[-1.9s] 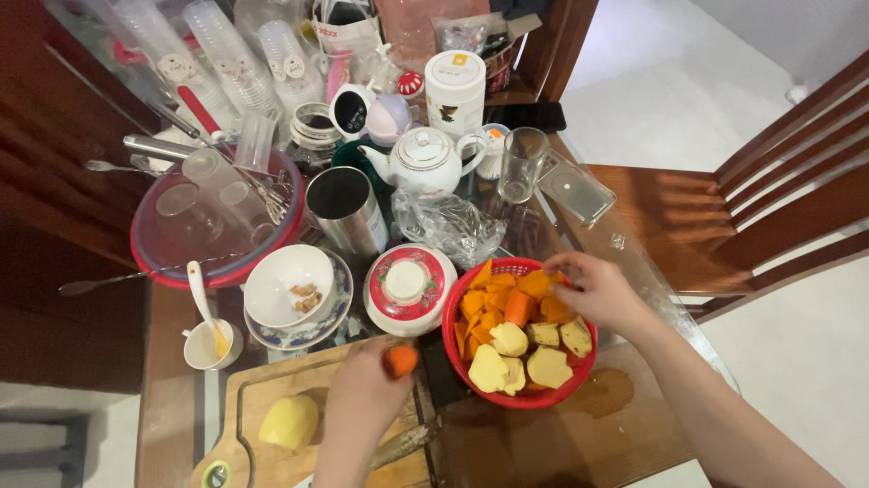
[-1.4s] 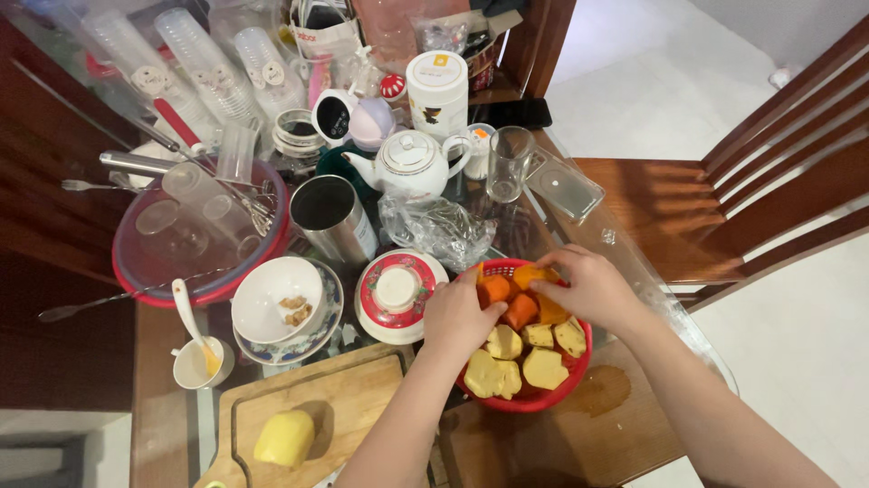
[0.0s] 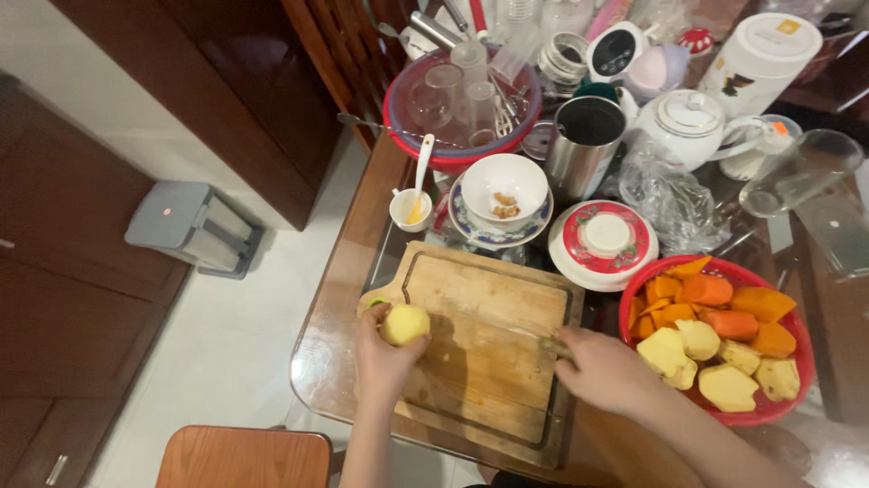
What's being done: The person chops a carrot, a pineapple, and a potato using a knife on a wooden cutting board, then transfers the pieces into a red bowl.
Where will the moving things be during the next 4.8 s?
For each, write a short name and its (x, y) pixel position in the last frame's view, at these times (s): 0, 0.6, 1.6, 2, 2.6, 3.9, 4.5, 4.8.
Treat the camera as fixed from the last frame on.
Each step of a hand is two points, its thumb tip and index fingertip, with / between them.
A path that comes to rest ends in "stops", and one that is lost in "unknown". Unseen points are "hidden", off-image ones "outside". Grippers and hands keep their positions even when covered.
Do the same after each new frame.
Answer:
kitchen knife: (523, 333) (474, 337) (471, 338) (468, 339) (453, 325) (461, 351) (458, 356) (446, 347)
peeled potato: (405, 324) (436, 332) (432, 329) (433, 329) (435, 326) (425, 329) (424, 330) (418, 331)
left hand: (424, 335)/(387, 304) (441, 330)/(422, 312) (438, 325)/(417, 311) (438, 326)/(416, 311) (440, 325)/(418, 312) (424, 338)/(403, 323) stops
right hand: (558, 361)/(557, 328) (523, 386)/(519, 351) (520, 387)/(518, 361) (517, 391)/(517, 369) (513, 378)/(506, 356) (504, 396)/(494, 358) (498, 401)/(490, 366) (494, 396)/(478, 351)

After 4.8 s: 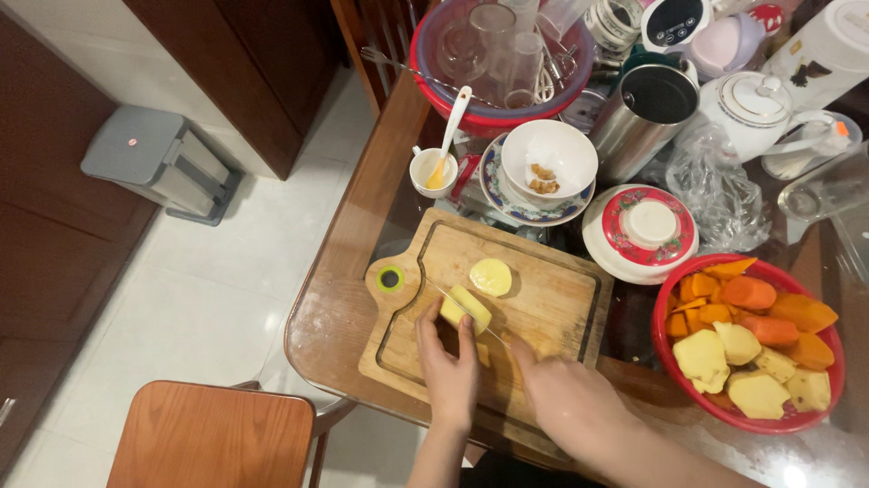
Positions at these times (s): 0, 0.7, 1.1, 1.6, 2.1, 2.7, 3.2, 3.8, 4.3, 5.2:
kitchen knife: (489, 331) (476, 299) (517, 289) (491, 327) (470, 326) (468, 324) (468, 323) (478, 321) (471, 331) (442, 309)
peeled potato: (460, 310) (461, 314) (440, 317) (431, 313) stops
left hand: (466, 318)/(441, 298) (468, 319)/(450, 287) (441, 309)/(423, 306) (442, 333)/(411, 302) (441, 324)/(406, 303) (440, 325)/(408, 301) (439, 327)/(409, 302) (445, 325)/(412, 302) stops
right hand: (539, 388)/(522, 338) (512, 340)/(507, 322) (553, 340)/(549, 332) (531, 369)/(525, 344) (524, 370)/(517, 345) (519, 365)/(514, 340) (519, 363)/(514, 336) (530, 379)/(515, 337) (522, 383)/(512, 345) (487, 353)/(481, 327)

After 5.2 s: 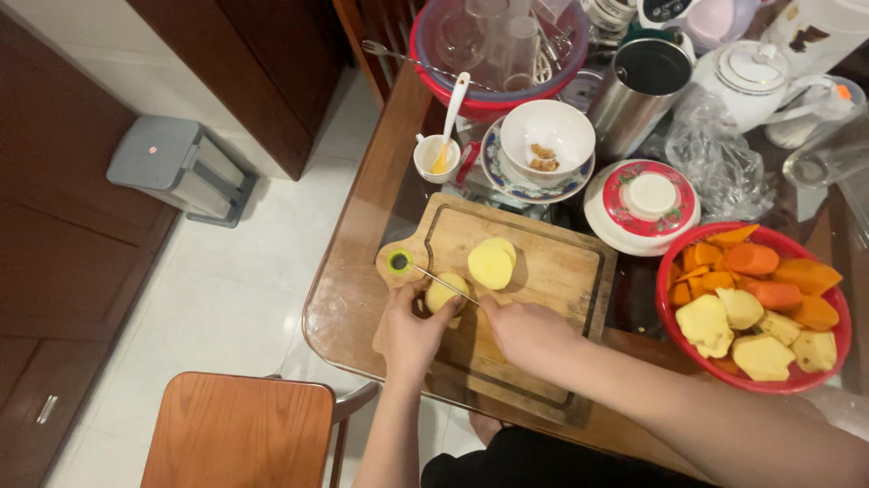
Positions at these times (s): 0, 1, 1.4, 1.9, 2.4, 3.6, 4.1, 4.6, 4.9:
kitchen knife: (454, 289) (493, 286) (473, 310) (470, 314) (436, 294) (561, 242) (557, 243) (499, 316) (515, 306)
peeled potato: (445, 293) (433, 306) (427, 303) (423, 305) (420, 310) (525, 304) stops
thick round potato slice: (489, 266) (489, 266) (489, 266) (489, 266) (489, 266) (489, 266) (469, 245) (430, 301) (441, 311)
left hand: (458, 302)/(426, 285) (443, 305)/(422, 284) (444, 307)/(421, 289) (443, 306)/(419, 292) (448, 310)/(422, 294) (508, 280)/(471, 275) (488, 257)/(450, 227) (426, 300)/(420, 275) (457, 318)/(428, 290)
right hand: (500, 329)/(493, 304) (544, 329)/(536, 306) (523, 354)/(512, 323) (522, 359)/(512, 331) (485, 334)/(479, 309) (595, 300)/(587, 285) (589, 299)/(589, 274) (546, 354)/(542, 328) (557, 349)/(554, 323)

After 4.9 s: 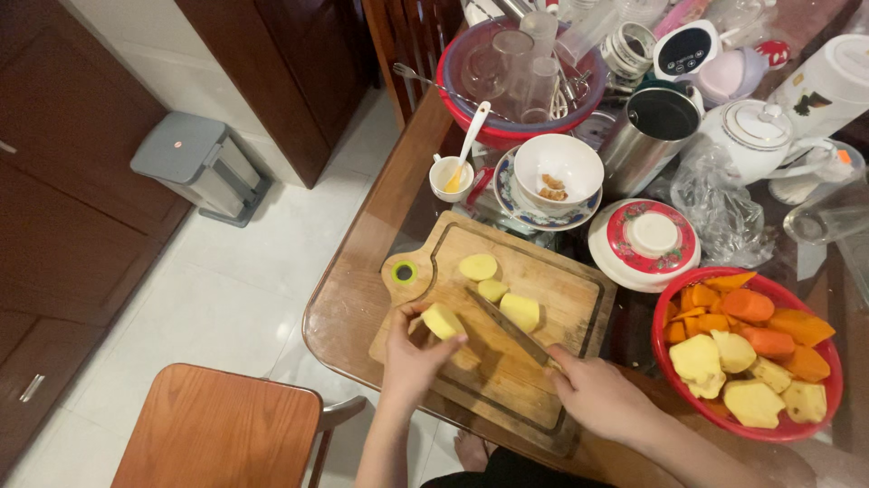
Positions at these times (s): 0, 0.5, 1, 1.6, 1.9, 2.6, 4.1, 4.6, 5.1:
kitchen knife: (513, 329) (510, 330) (490, 336) (490, 339) (457, 319) (575, 302) (573, 306) (542, 285) (537, 276)
peeled potato: (520, 313) (520, 313) (520, 313) (520, 313) (520, 313) (520, 313) (537, 318) (536, 319) (484, 321)
thick round potato slice: (443, 323) (445, 332) (457, 320) (460, 322) (461, 322) (495, 303) (501, 323) hidden hidden
left hand: (457, 332)/(432, 303) (458, 352)/(419, 311) (466, 339)/(433, 320) (467, 340)/(438, 314) (468, 341)/(439, 315) (513, 297)/(478, 263) (522, 349)/(527, 280) (528, 346)/(535, 284) (605, 320)/(620, 297)
right hand: (551, 375)/(550, 350) (551, 373)/(548, 348) (539, 378)/(531, 349) (537, 380)/(530, 356) (503, 357)/(502, 341) (611, 354)/(615, 347) (602, 355)/(603, 336) (578, 338)/(572, 302) (594, 351)/(597, 321)

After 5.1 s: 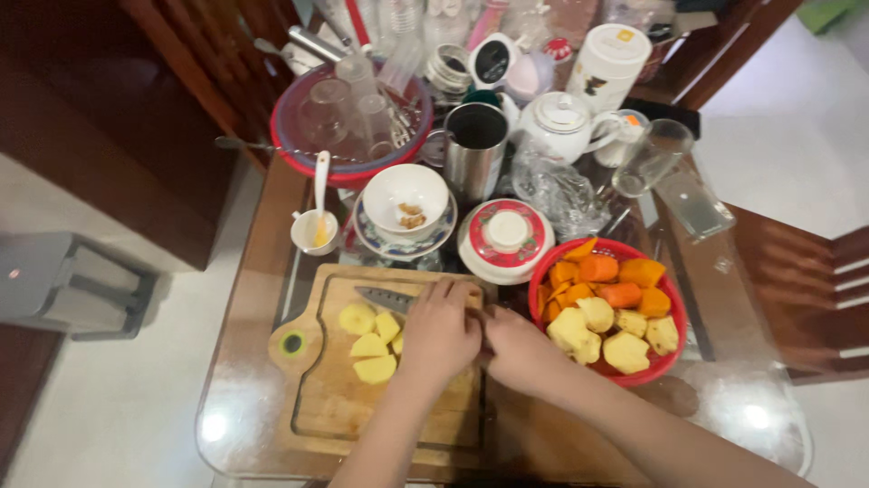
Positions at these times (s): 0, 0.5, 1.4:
kitchen knife: (401, 301) (475, 332) (475, 332)
left hand: (467, 322)/(474, 296) (468, 297)/(458, 281) (381, 325)/(349, 293)
right hand: (473, 351)/(468, 323) (534, 351)/(527, 312) (418, 365)/(414, 321)

